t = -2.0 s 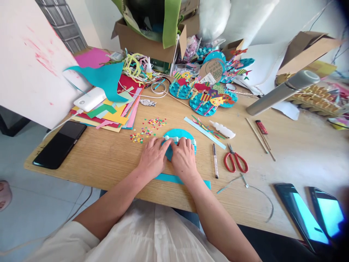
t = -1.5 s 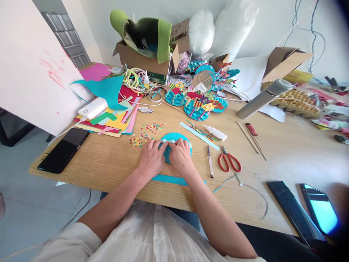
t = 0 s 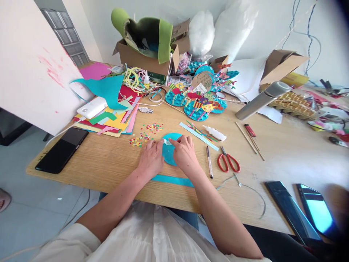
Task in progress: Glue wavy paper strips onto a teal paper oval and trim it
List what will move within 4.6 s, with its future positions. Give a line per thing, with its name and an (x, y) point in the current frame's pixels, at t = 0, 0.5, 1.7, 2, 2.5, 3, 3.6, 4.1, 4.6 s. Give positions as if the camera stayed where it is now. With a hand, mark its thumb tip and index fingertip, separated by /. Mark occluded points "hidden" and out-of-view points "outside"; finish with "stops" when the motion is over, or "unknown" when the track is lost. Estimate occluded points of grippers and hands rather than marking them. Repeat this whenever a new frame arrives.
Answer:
light blue paper strip: (199, 136) (199, 136) (199, 136) (199, 136) (199, 136) (199, 136) (189, 129) (195, 126) (199, 125)
left hand: (159, 153)/(164, 141) (158, 153)/(164, 141) (172, 152)/(170, 143) (172, 152)/(170, 143) (173, 152)/(170, 143) (172, 152)/(170, 143) (171, 152)/(169, 138) (165, 146)/(163, 135) (163, 145)/(162, 136)
right hand: (176, 146)/(168, 141) (174, 147)/(166, 143) (177, 150)/(175, 145) (191, 147)/(181, 140) (191, 152)/(183, 146) (192, 150)/(183, 145) (191, 130)/(190, 128) (198, 126)/(195, 126) (204, 127)/(200, 128)

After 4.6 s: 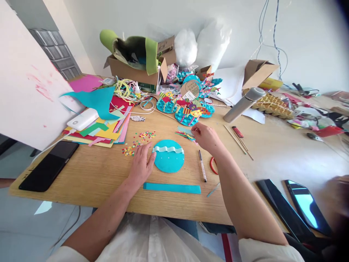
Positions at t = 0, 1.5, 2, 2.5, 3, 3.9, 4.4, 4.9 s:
light blue paper strip: (189, 131) (165, 157) (164, 157) (164, 157) (164, 157) stops
left hand: (155, 153)/(154, 144) (143, 166)/(153, 158) (145, 167)/(154, 158) (147, 168)/(155, 159) (147, 167)/(154, 159) (148, 165)/(156, 161) (148, 161)/(154, 158) (145, 160)/(154, 150)
right hand: (193, 133)/(190, 133) (167, 153)/(166, 157) (166, 153)/(165, 157) (166, 153)/(164, 157) (166, 154)/(164, 157) (165, 150)/(164, 153) (168, 152)/(166, 151) (166, 149)/(164, 151)

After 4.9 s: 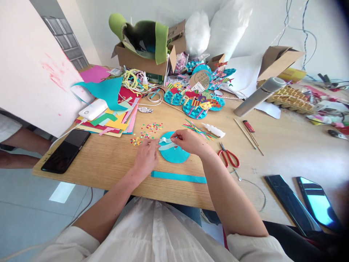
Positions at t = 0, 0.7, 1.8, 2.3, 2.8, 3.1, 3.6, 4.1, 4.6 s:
light blue paper strip: (171, 145) (170, 146) (182, 143) (182, 141) (180, 144) (179, 144) (181, 141) (180, 144) (178, 144)
left hand: (153, 150)/(162, 141) (169, 150)/(169, 137) (171, 142)/(170, 132) (171, 142)/(172, 135) (172, 143)/(173, 137) stops
right hand: (174, 140)/(172, 142) (172, 140)/(170, 139) (193, 150)/(195, 149) (198, 147)/(197, 146) (192, 150)/(194, 150) (191, 151)/(192, 151) (191, 149)/(195, 150) (190, 150)/(193, 150) (192, 150)/(192, 151)

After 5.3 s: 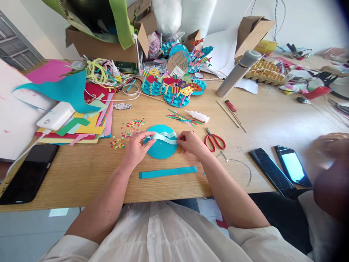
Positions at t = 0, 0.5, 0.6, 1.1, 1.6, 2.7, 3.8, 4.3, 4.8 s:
left hand: (156, 139)/(155, 134) (156, 139)/(156, 134) (156, 139)/(156, 134) (156, 139)/(156, 134) (155, 139)/(155, 134) (135, 158)/(145, 144) (138, 157)/(146, 143) stops
right hand: (178, 142)/(179, 143) (179, 141)/(177, 142) (180, 141)/(177, 142) (179, 142)/(174, 143) (178, 148)/(174, 147) (179, 149)/(175, 145) (181, 149)/(173, 145) stops

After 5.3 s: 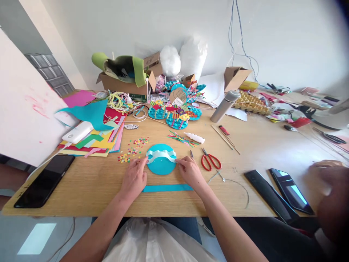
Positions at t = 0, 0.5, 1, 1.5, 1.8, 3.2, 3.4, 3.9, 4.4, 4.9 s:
left hand: (141, 171)/(150, 157) (142, 171)/(151, 157) (151, 163)/(159, 158) (149, 164)/(159, 158) (148, 165)/(158, 157) (153, 170)/(162, 162) (153, 169)/(162, 163) (153, 169)/(162, 160) (151, 170)/(162, 162) (145, 167)/(153, 166)
right hand: (181, 164)/(174, 160) (180, 164)/(174, 160) (168, 170)/(162, 155) (169, 170)/(163, 157) (168, 169)/(163, 156) (158, 169)/(163, 158) (159, 169)/(163, 158) (159, 169)/(163, 158) (164, 170)/(163, 158) (164, 171)/(163, 159)

